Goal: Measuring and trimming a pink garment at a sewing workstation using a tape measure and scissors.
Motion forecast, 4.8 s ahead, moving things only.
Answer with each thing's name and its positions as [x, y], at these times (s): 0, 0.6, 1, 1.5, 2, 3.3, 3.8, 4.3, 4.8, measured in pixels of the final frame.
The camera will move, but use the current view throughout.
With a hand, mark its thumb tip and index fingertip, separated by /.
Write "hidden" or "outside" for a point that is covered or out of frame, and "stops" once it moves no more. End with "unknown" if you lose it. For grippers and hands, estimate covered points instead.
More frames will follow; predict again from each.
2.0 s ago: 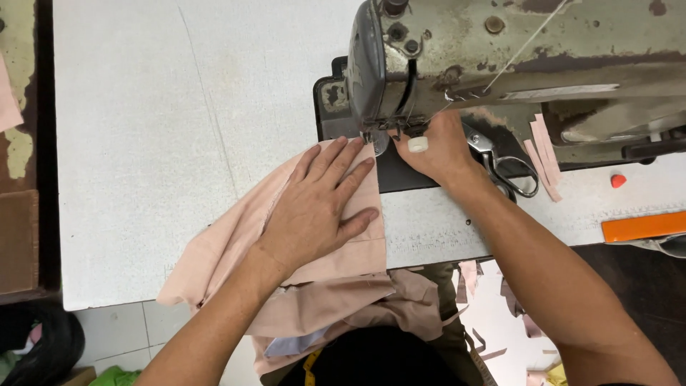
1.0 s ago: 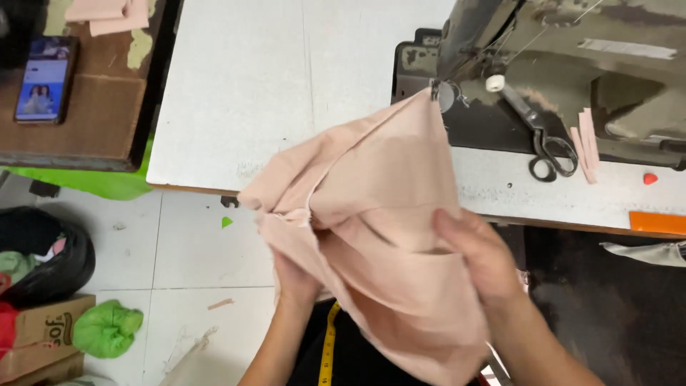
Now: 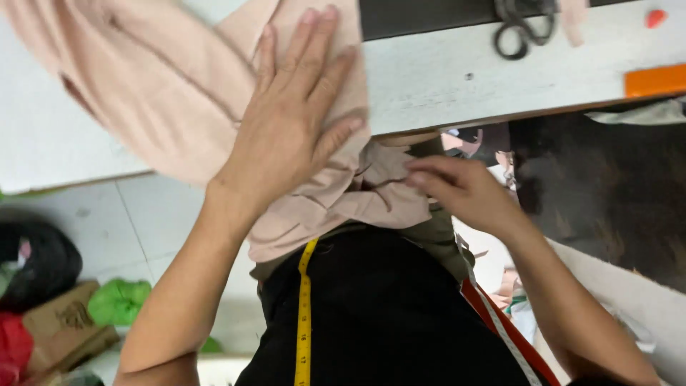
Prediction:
pink garment: [209, 91] [200, 78] stops
yellow tape measure: [304, 311] [295, 295] [332, 265] [374, 179] [350, 165] [352, 151] [361, 147] [364, 150] [365, 153]
red tailor's chalk: [655, 18] [655, 18] [655, 18] [655, 18] hidden hidden [424, 63] outside outside
left hand: [366, 125]/[357, 55] [319, 255]/[302, 249] [337, 267]/[341, 261] [342, 114]/[346, 111] [344, 63]/[341, 22] [355, 70]/[357, 11] [357, 66]/[358, 5] [358, 71]/[357, 7] [354, 74]/[354, 7]
right hand: [414, 181]/[403, 173] [311, 233]/[347, 241] [313, 221]/[295, 221] [367, 199]/[346, 214] [645, 44]/[664, 4] [381, 136]/[380, 132] [430, 70]/[421, 53] outside outside

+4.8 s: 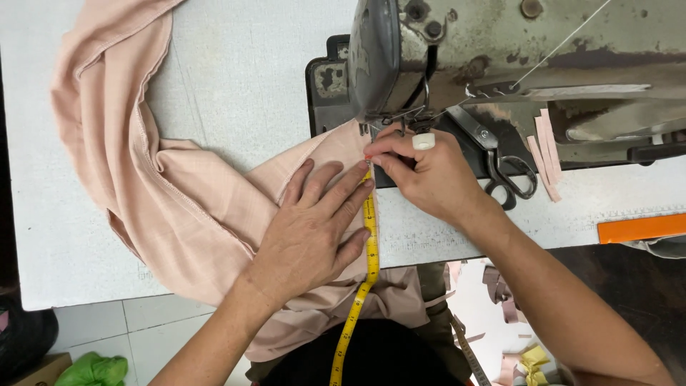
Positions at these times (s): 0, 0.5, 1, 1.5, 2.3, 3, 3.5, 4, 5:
pink garment: [209, 209] [209, 209] [204, 209] [227, 213] [227, 213] [201, 200] [200, 194] [202, 191] [221, 181]
yellow tape measure: [372, 273] [362, 288] [346, 303] [335, 330] stops
red tailor's chalk: [369, 159] hidden hidden hidden [614, 177] stops
narrow pink fabric strip: [552, 143] [552, 143] [552, 143] [549, 148] [466, 232] [347, 165] [330, 135] [331, 131] hidden
left hand: [370, 233]/[371, 181] [379, 260]/[382, 216] [374, 241]/[368, 177] [417, 348]/[438, 303] [470, 299]/[482, 264] [335, 176]/[338, 172] [351, 135]/[337, 138] [351, 134]/[337, 132] [359, 161]/[352, 109]
right hand: [375, 155]/[366, 154] [445, 191]/[432, 178] [622, 181]/[622, 173] [572, 185]/[584, 171] [506, 267]/[502, 272] [350, 238]/[358, 198] [353, 235]/[358, 194] [354, 228]/[362, 189] [363, 205]/[363, 170]

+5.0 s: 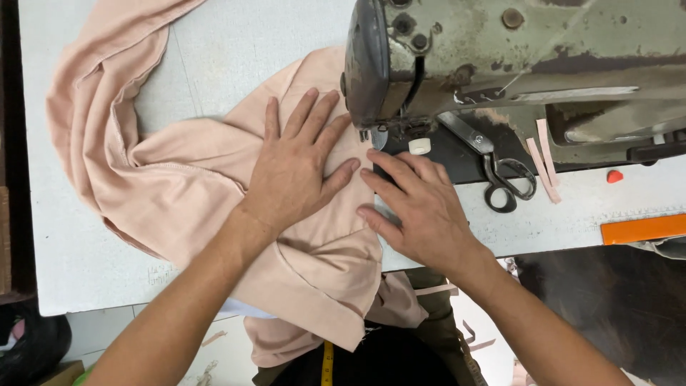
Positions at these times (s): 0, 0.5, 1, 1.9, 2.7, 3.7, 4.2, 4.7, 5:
pink garment: [225, 188] [183, 163] [200, 173] [218, 229] [226, 207] [230, 214] [217, 205] [211, 184] [212, 183]
yellow tape measure: [328, 362] [328, 362] [328, 362] [323, 351] [324, 340] stops
narrow pink fabric strip: [541, 169] [541, 169] [541, 169] [541, 169] [541, 169] [378, 298] [309, 178] [332, 151] [332, 152]
left hand: [358, 165]/[350, 116] [303, 190]/[297, 150] [179, 264]/[139, 228] [66, 309]/[53, 278] [370, 235]/[357, 179] [394, 288]/[400, 309] [342, 181]/[340, 177] [349, 155]/[343, 155] [349, 157]/[343, 156]
right hand: [362, 208]/[361, 174] [362, 282]/[358, 249] [283, 284]/[283, 272] [366, 314]/[364, 290] [380, 316]/[373, 321] [423, 333]/[418, 323] [355, 247]/[362, 203] [355, 243]/[363, 199] [355, 245]/[366, 200]

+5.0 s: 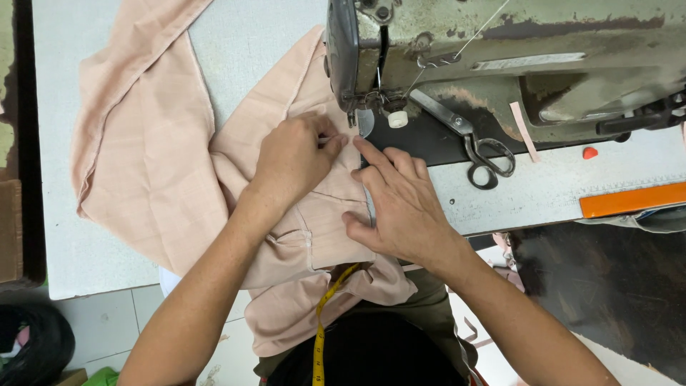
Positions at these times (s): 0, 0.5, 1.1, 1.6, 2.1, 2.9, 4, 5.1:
pink garment: [214, 161] [218, 155] [229, 157] [212, 146] [223, 146] [226, 135] [247, 189] [221, 138]
yellow tape measure: [320, 322] [320, 322] [320, 322] [320, 322] [320, 322] [320, 322] [320, 322] [347, 318]
left hand: [341, 140]/[335, 140] [345, 139]/[338, 142] [371, 244]/[363, 212] [314, 184]/[315, 188] [359, 205]/[360, 173] [317, 209]/[313, 182] [354, 266]/[346, 227] [338, 235]/[330, 240]
right hand: [348, 220]/[358, 178] [350, 210]/[360, 169] [389, 220]/[392, 183] [382, 197]/[373, 162] [361, 237]/[360, 198] [356, 248]/[349, 211] [409, 306]/[419, 327] [370, 357]/[361, 327]

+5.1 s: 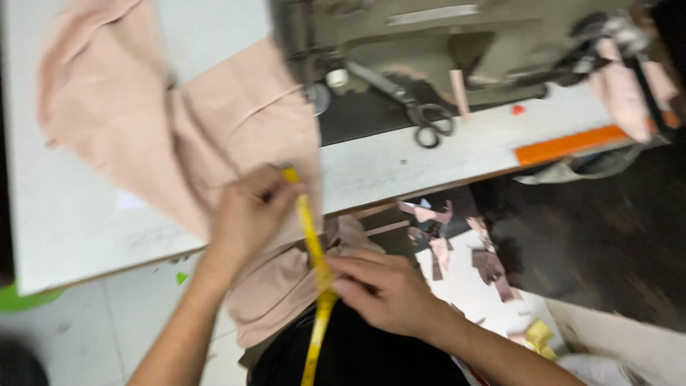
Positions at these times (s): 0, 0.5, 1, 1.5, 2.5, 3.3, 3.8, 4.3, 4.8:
pink garment: [193, 123] [193, 123] [193, 123] [193, 123] [193, 123] [191, 122] [186, 102] [201, 81] [181, 81]
yellow tape measure: [322, 273] [309, 232] [303, 223] [322, 224] [325, 245] [309, 287] stops
red tailor's chalk: [518, 109] [518, 114] [518, 119] [455, 130] hidden hidden [498, 114] stops
narrow pink fabric strip: [460, 94] [460, 94] [460, 94] [460, 94] [460, 94] [460, 94] [460, 94] [456, 91] [375, 158]
left hand: [302, 187]/[295, 193] [306, 145]/[298, 129] [303, 163]/[311, 141] [323, 171]/[315, 138] [324, 193]/[312, 142] [333, 171]/[308, 118] [326, 146]/[295, 90] [322, 127]/[305, 72] [308, 144]/[332, 145]
right hand: [336, 283]/[326, 259] [513, 110]/[510, 96] [518, 121]/[520, 117] [451, 139]/[457, 124] [317, 169]/[311, 167] [499, 114]/[498, 101] [497, 110]/[499, 101] [473, 110]/[475, 103] [400, 172]/[393, 175]

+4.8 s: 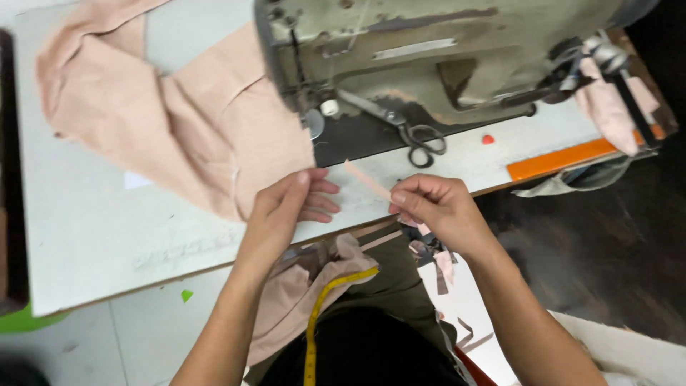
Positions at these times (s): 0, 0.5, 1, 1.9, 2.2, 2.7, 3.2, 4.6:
pink garment: [188, 123] [188, 123] [188, 123] [183, 97] [183, 93] [184, 94] [184, 89] [181, 87]
narrow pink fabric strip: [369, 181] [306, 199] [306, 178] [303, 138] [300, 137] [301, 137] [304, 135] hidden
left hand: [303, 173]/[327, 172] [286, 160]/[312, 193] [291, 184]/[299, 174] [292, 142]/[290, 144] [290, 139]/[286, 141] [290, 138]/[287, 139] [297, 136]/[294, 139] [310, 156]/[285, 107]
right hand: [392, 196]/[385, 199] [326, 203]/[327, 215] [314, 185]/[308, 169] [307, 189]/[305, 163] [307, 187]/[304, 161] [307, 189]/[306, 161] [308, 190]/[306, 161] [392, 123]/[391, 106]

